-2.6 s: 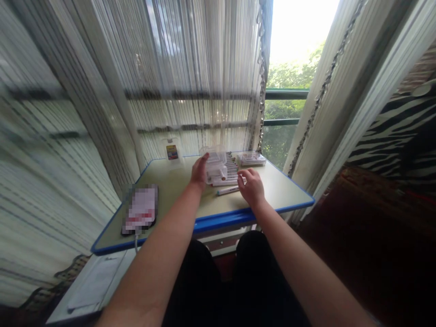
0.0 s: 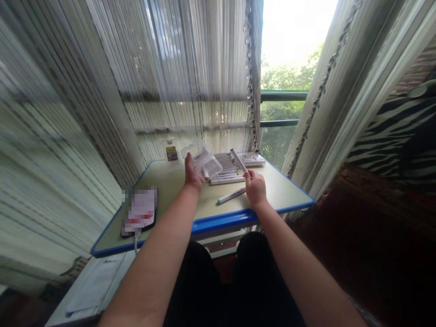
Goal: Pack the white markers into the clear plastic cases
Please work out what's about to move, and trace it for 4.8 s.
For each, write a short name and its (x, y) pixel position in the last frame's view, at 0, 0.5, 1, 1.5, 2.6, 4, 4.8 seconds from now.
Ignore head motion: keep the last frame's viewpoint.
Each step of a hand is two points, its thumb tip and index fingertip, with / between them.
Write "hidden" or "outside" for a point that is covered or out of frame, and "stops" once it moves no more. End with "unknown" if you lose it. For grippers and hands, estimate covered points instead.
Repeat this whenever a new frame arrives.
clear plastic marker case: (204, 163) (209, 165) (213, 167) hidden (216, 167) (219, 168) (221, 166)
white marker with red cap: (240, 163) (253, 162) (257, 177) (246, 185) (228, 185) (220, 180) (220, 180)
left hand: (188, 153)/(201, 151) (196, 153)/(207, 154) (200, 154)/(209, 156) unknown
right hand: (247, 172)/(243, 173) (246, 172)/(249, 167) (246, 173)/(242, 174) (233, 184)/(234, 179) (226, 189)/(224, 181) (221, 190)/(219, 185) (225, 188)/(218, 187)

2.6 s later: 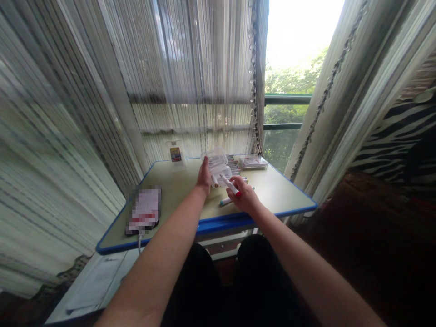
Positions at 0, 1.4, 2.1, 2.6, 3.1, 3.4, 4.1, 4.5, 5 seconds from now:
white marker with red cap: (231, 186) (223, 182) (223, 181) (219, 180) (217, 178) (216, 178) (215, 177) stops
white marker with teal cap: (228, 201) (228, 201) (228, 201) (228, 201) (229, 198) (230, 196) (226, 183) stops
right hand: (229, 190)/(227, 183) (224, 191)/(221, 186) (227, 190)/(221, 188) (229, 190)/(224, 186) (242, 193)/(237, 191) (242, 191)/(236, 191) (238, 189)/(232, 184) (238, 189)/(234, 186) (242, 189)/(240, 183)

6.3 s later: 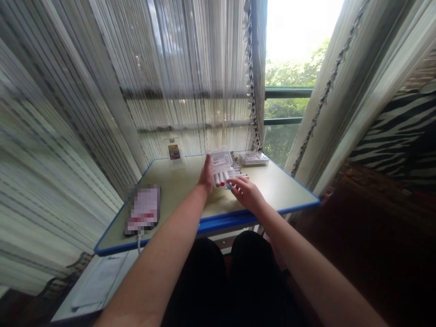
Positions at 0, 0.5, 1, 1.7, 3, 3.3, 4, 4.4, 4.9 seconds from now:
clear plastic marker case: (221, 165) (221, 166) (224, 166) (225, 166) (219, 165) (215, 165) stops
white marker with teal cap: (228, 181) (227, 180) (223, 180) (222, 180) (216, 178) (215, 175) stops
white marker with yellow cap: hidden hidden hidden hidden (231, 183) (230, 184) (238, 173) (249, 180) (247, 180)
left hand: (208, 153)/(224, 157) (208, 153)/(224, 156) (210, 153)/(226, 157) (212, 153)/(227, 155) (206, 154)/(216, 157) (200, 152)/(211, 157) unknown
right hand: (231, 187)/(226, 183) (229, 186)/(226, 180) (225, 189)/(220, 180) (224, 187)/(221, 181) (240, 183)/(238, 180) (240, 184)/(239, 183) (244, 179)/(244, 181) (237, 179)/(235, 179) (235, 180)/(239, 182)

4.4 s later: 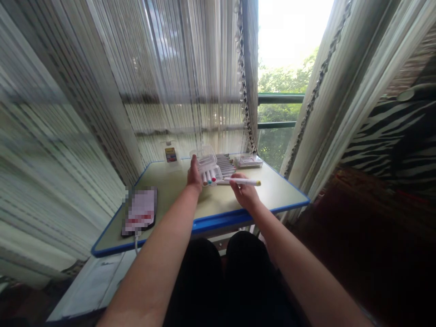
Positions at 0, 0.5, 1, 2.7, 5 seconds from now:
white marker with yellow cap: (244, 182) (242, 182) (242, 190) (230, 188) (224, 182)
right hand: (232, 181)/(231, 180) (231, 182)/(234, 184) (235, 187)/(232, 184) (228, 191)/(227, 188) (227, 188)/(221, 180)

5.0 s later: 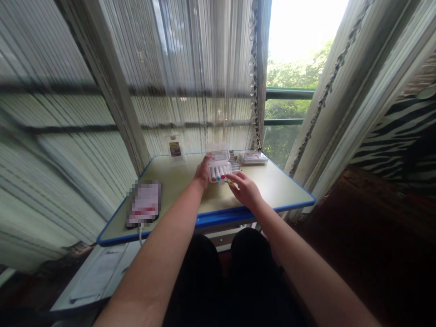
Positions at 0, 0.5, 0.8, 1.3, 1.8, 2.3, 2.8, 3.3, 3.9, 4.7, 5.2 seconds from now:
white marker with yellow cap: (228, 178) (228, 177) (229, 178) (225, 175) (226, 176) (224, 174) (222, 171) (222, 175) (223, 175) (227, 176) (224, 174)
white marker with blue cap: hidden hidden hidden hidden (236, 180) (233, 182) (235, 176) (250, 168) (241, 181) (240, 182) (245, 186)
right hand: (231, 184)/(225, 176) (230, 185)/(226, 179) (232, 185)/(227, 179) (228, 186)/(226, 180) (242, 178)/(238, 176) (239, 185)/(235, 183) (241, 179)/(242, 179) (241, 173)/(240, 176) (232, 184)/(235, 188) (229, 181)/(233, 187) (230, 182)/(235, 184)

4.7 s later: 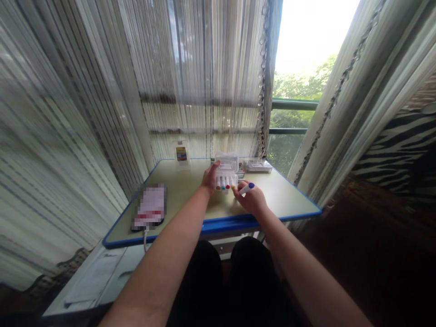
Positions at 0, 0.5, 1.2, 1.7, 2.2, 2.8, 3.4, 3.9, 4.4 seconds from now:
white marker with blue cap: (245, 189) (250, 193) (248, 199) (240, 192) (239, 192) (236, 191) (234, 188) (230, 187) (229, 184)
right hand: (234, 187)/(238, 193) (235, 188)/(240, 190) (236, 191)/(235, 192) (235, 193)/(236, 191) (234, 193)/(231, 186) (232, 194)/(229, 183) (233, 193)/(230, 187) (229, 197)/(228, 186) (230, 194)/(228, 182)

